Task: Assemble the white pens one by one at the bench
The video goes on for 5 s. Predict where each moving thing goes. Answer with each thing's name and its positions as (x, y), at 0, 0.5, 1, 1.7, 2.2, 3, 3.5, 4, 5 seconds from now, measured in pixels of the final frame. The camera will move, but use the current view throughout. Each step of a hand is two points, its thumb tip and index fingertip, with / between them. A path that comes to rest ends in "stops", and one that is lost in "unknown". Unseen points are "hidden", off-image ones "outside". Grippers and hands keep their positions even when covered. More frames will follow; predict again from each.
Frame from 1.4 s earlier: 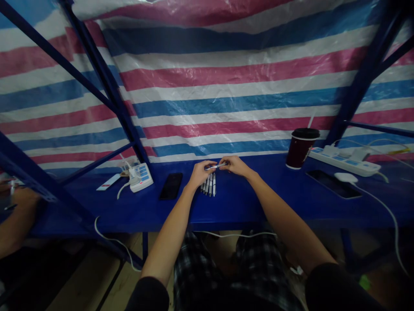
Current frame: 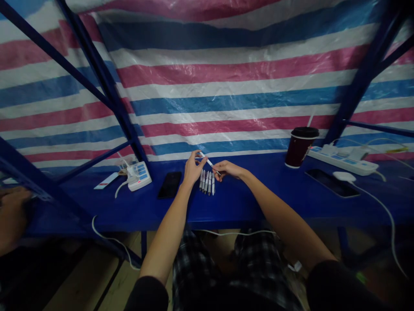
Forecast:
white pen: (208, 161) (207, 158) (194, 175) (198, 179) (201, 183) stops
white pen: (213, 184) (213, 184) (213, 184) (220, 184) (221, 160) (214, 165) stops
left hand: (207, 158)/(203, 152) (206, 156)/(200, 147) (197, 167)/(196, 162) (201, 164)/(199, 168) (202, 158)/(202, 161) (215, 166)/(216, 166) stops
right hand: (212, 168)/(215, 174) (210, 166)/(213, 172) (213, 163)/(218, 172) (215, 181)/(222, 181) (219, 160)/(220, 160) (216, 162)/(219, 169) (216, 160)/(216, 162) (217, 163)/(217, 157) (216, 163)/(217, 164)

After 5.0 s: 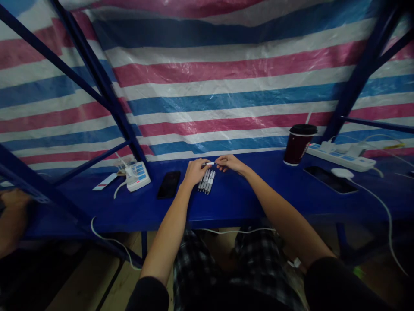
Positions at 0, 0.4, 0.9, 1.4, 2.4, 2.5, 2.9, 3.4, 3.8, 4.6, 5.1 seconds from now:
left hand: (211, 165)/(213, 164) (210, 165)/(215, 160) (211, 166)/(215, 161) (211, 166)/(214, 161) (208, 160)/(209, 156) (208, 159)/(209, 156) (210, 163)/(212, 158) (210, 165)/(211, 159) (212, 165)/(213, 160) stops
right hand: (215, 162)/(216, 163) (219, 162)/(218, 157) (223, 150)/(223, 148) (231, 148)/(232, 147) (214, 162)/(218, 161) (213, 163)/(217, 162) (214, 163)/(217, 164) (214, 164)/(216, 165) (212, 165)/(216, 166) (212, 166)/(215, 166) (222, 151)/(224, 153)

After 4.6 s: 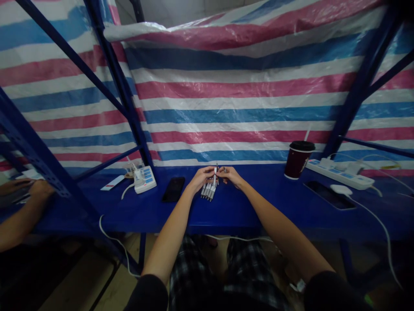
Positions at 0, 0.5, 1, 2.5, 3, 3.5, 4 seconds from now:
thin pen refill: (217, 171) (223, 164) (222, 164) hidden hidden hidden hidden
right hand: (216, 174)/(218, 174) (226, 161)/(228, 162) (219, 167)/(221, 167) (221, 169)/(222, 165) (220, 170)/(221, 168) (219, 173)/(221, 172) (219, 172)/(221, 172)

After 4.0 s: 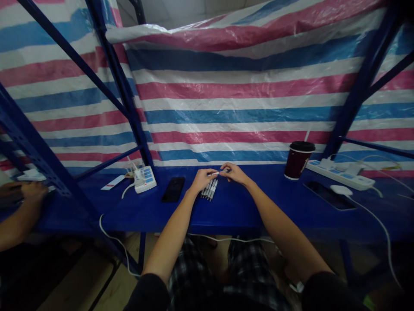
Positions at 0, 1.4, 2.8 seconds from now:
white pen: (215, 174) (218, 174) (195, 172)
left hand: (218, 175)/(220, 173) (217, 174)/(218, 173) (200, 171)/(203, 169)
right hand: (219, 173)/(221, 173) (219, 173)/(223, 178) (221, 163)/(220, 172)

